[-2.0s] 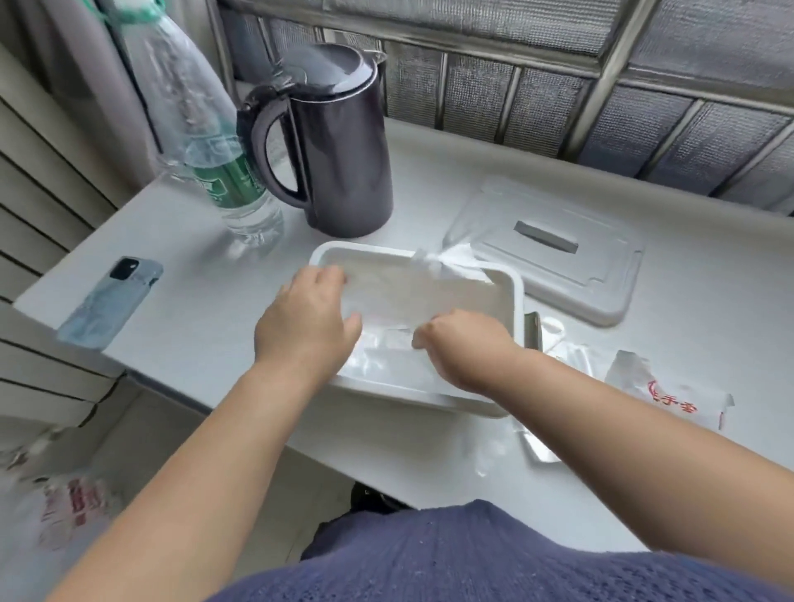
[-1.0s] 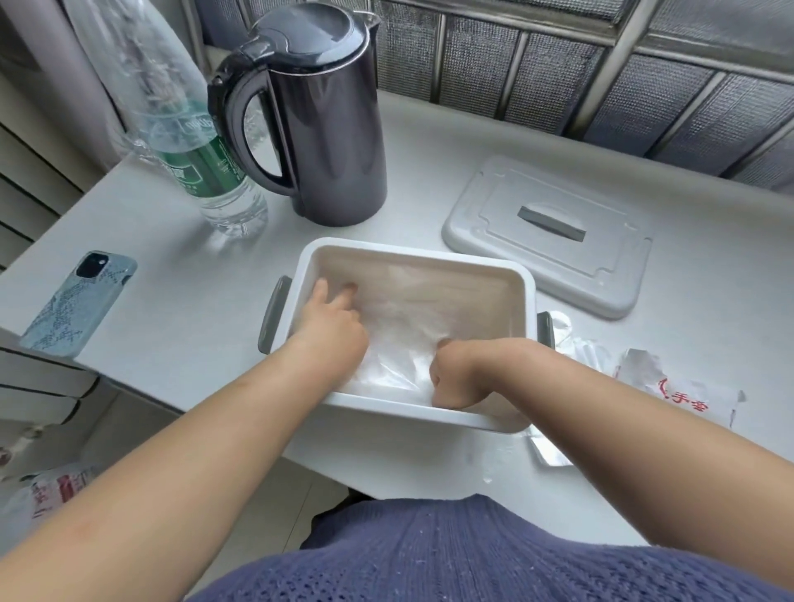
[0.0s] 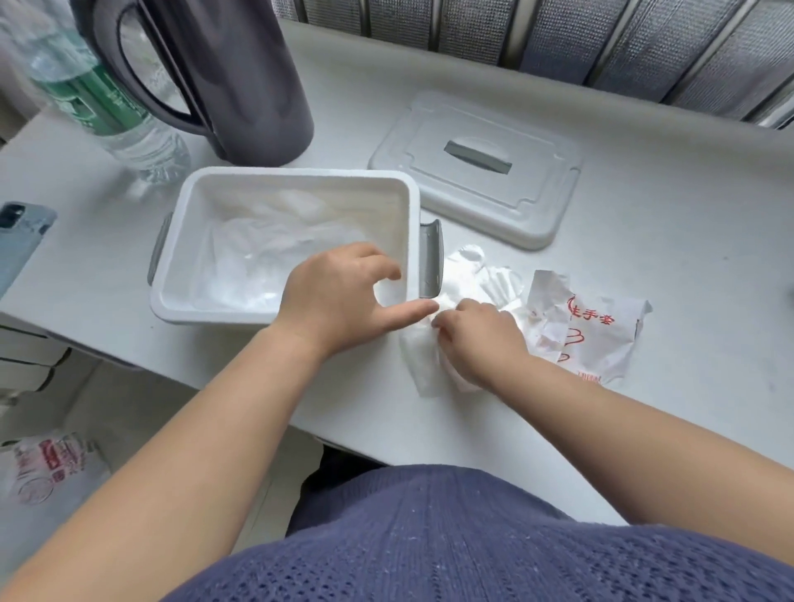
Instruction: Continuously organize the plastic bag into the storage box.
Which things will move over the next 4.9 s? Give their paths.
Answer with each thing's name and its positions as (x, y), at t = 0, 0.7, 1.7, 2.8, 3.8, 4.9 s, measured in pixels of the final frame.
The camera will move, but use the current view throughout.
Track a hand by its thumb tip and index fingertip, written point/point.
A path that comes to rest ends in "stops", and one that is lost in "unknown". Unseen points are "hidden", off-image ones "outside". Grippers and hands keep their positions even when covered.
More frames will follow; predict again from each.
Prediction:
clear plastic glove: (440, 348) (376, 190) (344, 280) (262, 262) stops
clear plastic glove: hidden hidden hidden hidden (492, 316) (516, 284)
left hand: (438, 299)/(398, 284) (335, 197)/(341, 185) (266, 224)/(287, 204) (382, 204)/(377, 191) (464, 342)/(467, 338) (496, 261)/(500, 266)
right hand: (442, 321)/(431, 311) (357, 141)/(370, 82) (343, 250)/(324, 214) (451, 192)/(441, 181) (564, 352)/(553, 304) (519, 334)/(511, 338)

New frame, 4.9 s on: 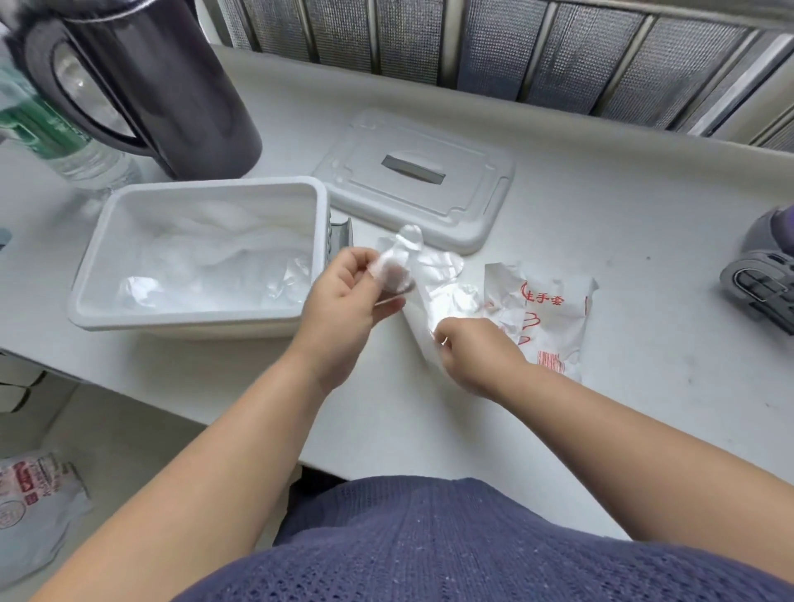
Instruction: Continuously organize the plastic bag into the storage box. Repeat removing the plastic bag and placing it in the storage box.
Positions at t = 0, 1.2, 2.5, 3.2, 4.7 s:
clear plastic glove: (424, 285) (182, 206) (216, 272) (242, 285) (144, 258)
left hand: (391, 262)/(391, 267) (88, 218)/(77, 191) (181, 250)/(171, 253) (202, 258)/(208, 243) (326, 238)/(332, 216)
right hand: (438, 335)/(436, 339) (288, 259)/(258, 242) (284, 278)/(278, 290) (303, 298)/(300, 284) (287, 208)/(303, 226)

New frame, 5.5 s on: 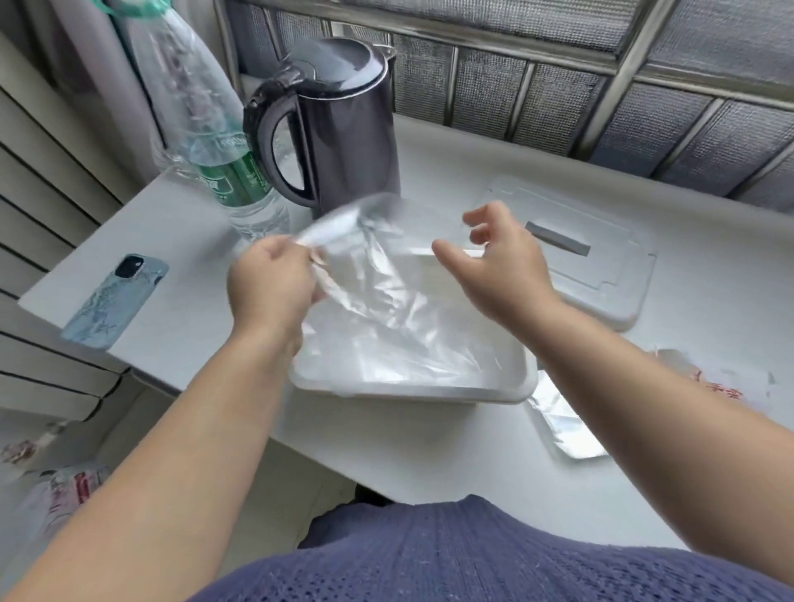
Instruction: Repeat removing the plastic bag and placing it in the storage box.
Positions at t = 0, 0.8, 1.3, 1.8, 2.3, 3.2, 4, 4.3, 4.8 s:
clear plastic glove: (370, 273) (420, 297) (398, 326) (406, 352) (465, 347) (465, 347) hidden hidden hidden
clear plastic glove: hidden hidden hidden hidden hidden (583, 388) (505, 266) (420, 308) (403, 350)
left hand: (302, 260)/(321, 246) (365, 269)/(391, 217) (344, 261)/(353, 239) (395, 374)/(406, 343) (453, 281)/(457, 267) (605, 399)/(584, 422) (460, 248)/(478, 254) (419, 299)/(365, 218) (356, 269)/(359, 232)
right hand: (437, 234)/(456, 219) (449, 276)/(442, 271) (469, 297)/(447, 291) (442, 329)/(432, 313) (533, 275)/(525, 268) (644, 375)/(628, 358) (623, 305)/(602, 284) (490, 301)/(473, 315) (459, 321)/(445, 324)

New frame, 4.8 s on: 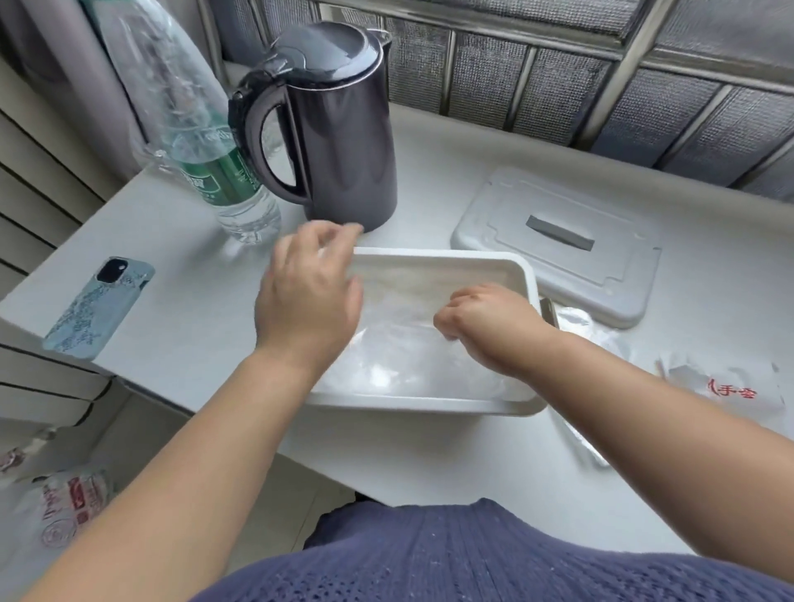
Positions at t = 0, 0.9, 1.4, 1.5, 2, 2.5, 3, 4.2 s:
clear plastic glove: (403, 354) (378, 327) (378, 327) (378, 327) (378, 327) (378, 327) (378, 327) hidden
clear plastic glove: hidden (633, 406) (604, 381) (614, 382) (612, 389) (619, 393) (619, 365) (410, 353)
left hand: (354, 273)/(356, 234) (562, 324)/(563, 309) (587, 425)/(579, 428) (607, 418)/(588, 430) (642, 431)/(617, 410) (644, 403)/(634, 422) (674, 350)/(663, 364) (395, 375)/(380, 344)
right hand: (463, 324)/(447, 328) (618, 321)/(580, 308) (670, 429)/(632, 405) (663, 410)/(632, 385) (678, 377)/(652, 361) (678, 390)/(668, 389) (643, 385)/(645, 387) (456, 332)/(447, 343)

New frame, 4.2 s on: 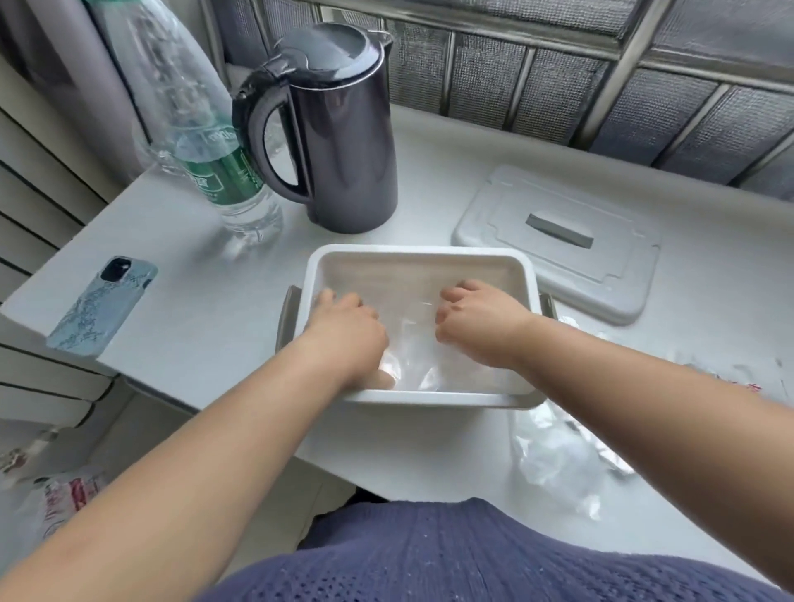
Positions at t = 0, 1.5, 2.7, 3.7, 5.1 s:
clear plastic glove: (558, 459) (569, 440) (546, 256) (309, 231) (375, 252)
clear plastic glove: hidden hidden (555, 242) (490, 171) hidden
left hand: (397, 370)/(382, 341) (529, 352)/(517, 355) (471, 255)/(472, 258) (226, 252)/(216, 233) (334, 244)/(329, 228)
right hand: (458, 329)/(449, 340) (553, 410)/(552, 415) (543, 269)/(536, 284) (475, 200)/(473, 200) (414, 249)/(397, 288)

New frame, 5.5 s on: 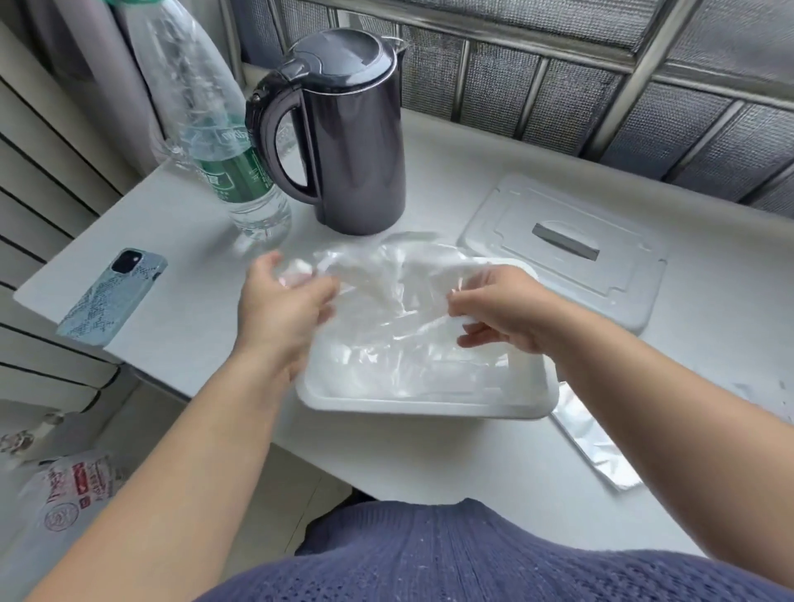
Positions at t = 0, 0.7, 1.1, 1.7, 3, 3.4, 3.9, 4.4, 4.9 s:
clear plastic glove: (397, 298) (418, 356) (479, 378) (479, 378) (479, 378) (479, 378) hidden hidden hidden
clear plastic glove: hidden hidden hidden (595, 397) (634, 388) (630, 385) (491, 251) (446, 281) (420, 282)
left hand: (334, 271)/(283, 245) (400, 383)/(421, 363) (485, 298)/(477, 302) (593, 477)/(568, 454) (658, 361)/(663, 372) (656, 360)/(606, 355) (364, 283)/(350, 298) (411, 373)/(428, 346) (395, 309)/(405, 329)
right hand: (448, 312)/(453, 306) (444, 372)/(440, 330) (529, 284)/(518, 273) (669, 460)/(637, 425) (643, 439)/(630, 433) (587, 394)/(586, 367) (613, 227)/(599, 202) (491, 290)/(473, 264) (416, 323)/(412, 326)

